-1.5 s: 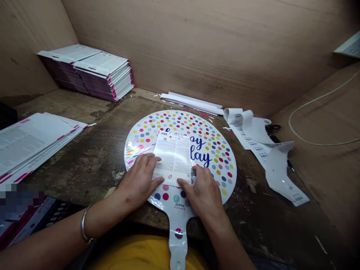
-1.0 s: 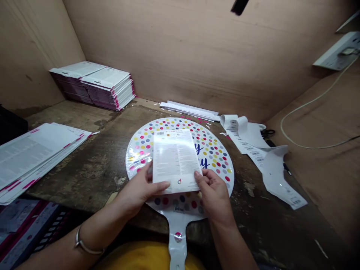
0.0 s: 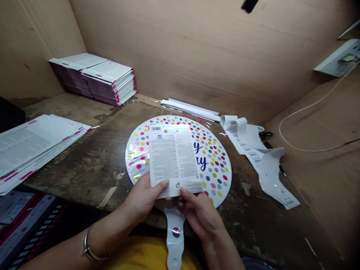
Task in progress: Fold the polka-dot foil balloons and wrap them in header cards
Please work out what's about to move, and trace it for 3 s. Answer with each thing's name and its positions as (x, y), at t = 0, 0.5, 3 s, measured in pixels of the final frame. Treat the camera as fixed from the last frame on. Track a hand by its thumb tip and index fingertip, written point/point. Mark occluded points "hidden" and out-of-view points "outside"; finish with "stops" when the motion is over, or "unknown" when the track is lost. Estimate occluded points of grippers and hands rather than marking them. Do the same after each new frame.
white printed header card packet: (174, 160) (170, 157) (142, 100)
left hand: (173, 179)/(172, 173) (171, 177)/(170, 171) (145, 115)/(146, 109)
right hand: (182, 187)/(180, 174) (189, 185)/(190, 173) unknown

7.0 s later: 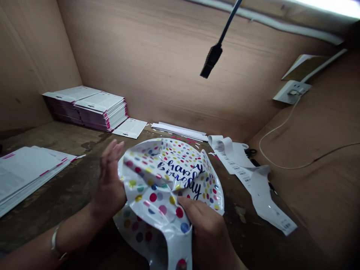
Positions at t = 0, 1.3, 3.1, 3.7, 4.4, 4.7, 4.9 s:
polka-dot happy birthday foil balloon: (170, 184) (161, 188) (167, 183) (163, 189) (163, 180) stops
right hand: (182, 214)/(175, 199) (209, 228)/(197, 206) (202, 214)/(188, 213) (205, 214)/(196, 207) (209, 186)/(208, 192) stops

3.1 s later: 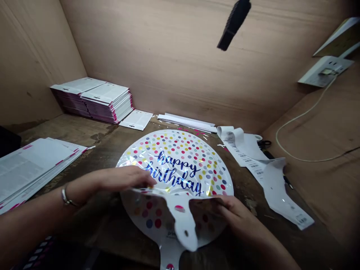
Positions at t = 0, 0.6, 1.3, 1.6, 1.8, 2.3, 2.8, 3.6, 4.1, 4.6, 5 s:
polka-dot happy birthday foil balloon: (175, 174) (171, 179) (172, 170) (172, 170) (172, 171) (170, 172) (171, 170) (170, 167) (170, 165) (173, 170) (179, 168)
right hand: (212, 206)/(198, 204) (215, 206)/(205, 199) (218, 178)/(218, 184) (220, 179)/(219, 186) (219, 179)/(218, 184) (220, 179)/(217, 182) (220, 178)/(220, 183) (190, 199)/(189, 180) (206, 206)/(200, 186) (196, 205)/(191, 187) (212, 211)/(201, 204)

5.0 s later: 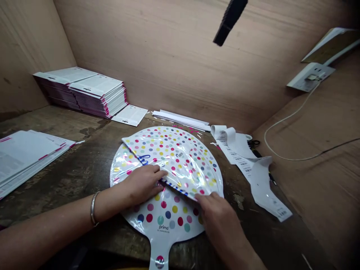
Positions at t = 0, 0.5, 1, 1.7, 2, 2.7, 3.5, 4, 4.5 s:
polka-dot happy birthday foil balloon: (172, 164) (161, 185) (160, 190) (162, 166) (160, 167) (163, 165) (160, 167) (159, 168) (178, 126)
left hand: (162, 185)/(167, 178) (138, 185)/(148, 182) (132, 187)/(144, 183) (133, 172)/(139, 170) (129, 180)/(137, 176) (163, 181)/(164, 161) (137, 175)/(144, 161) (148, 150)/(139, 149) (161, 131)/(162, 128)
right hand: (202, 205)/(191, 199) (203, 219)/(190, 192) (196, 198)/(186, 185) (189, 169)/(192, 176) (188, 169)/(191, 175) (176, 186)/(176, 167) (169, 176)/(168, 163) (168, 176)/(168, 163) unknown

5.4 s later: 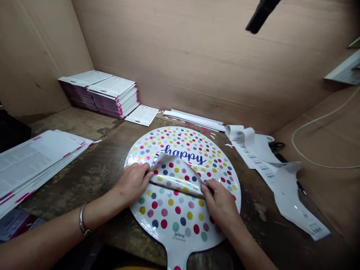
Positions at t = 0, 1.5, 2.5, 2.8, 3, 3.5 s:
polka-dot happy birthday foil balloon: (176, 176) (182, 175) (178, 191) (179, 173) (179, 169) (181, 169)
left hand: (151, 173)/(149, 177) (177, 180)/(178, 161) (164, 193)/(173, 194) (163, 180)/(164, 184) (165, 173)/(162, 173) (168, 173)/(175, 171)
right hand: (203, 184)/(204, 193) (193, 168)/(194, 157) (194, 204)/(179, 187) (193, 190)/(185, 189) (194, 178)/(194, 182) (193, 175)/(192, 174)

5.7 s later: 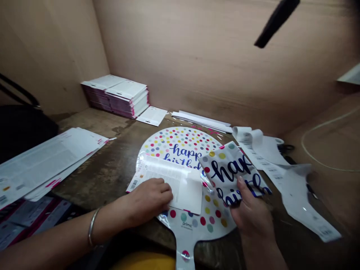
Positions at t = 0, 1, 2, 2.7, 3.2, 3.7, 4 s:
polka-dot happy birthday foil balloon: (233, 173) (196, 178) (203, 184) hidden hidden hidden hidden
white printed header card sleeve: (167, 185) (177, 189) (185, 191) (189, 180) stops
left hand: (169, 206)/(173, 198) (172, 207)/(181, 164) (173, 218)/(192, 175) (177, 204)/(183, 189) (174, 199)/(181, 188) stops
right hand: (235, 175)/(243, 167) (204, 177)/(202, 170) (199, 188)/(196, 191) (193, 194)/(191, 197) (185, 197)/(179, 198) (188, 199)/(182, 204) (188, 200)/(181, 201)

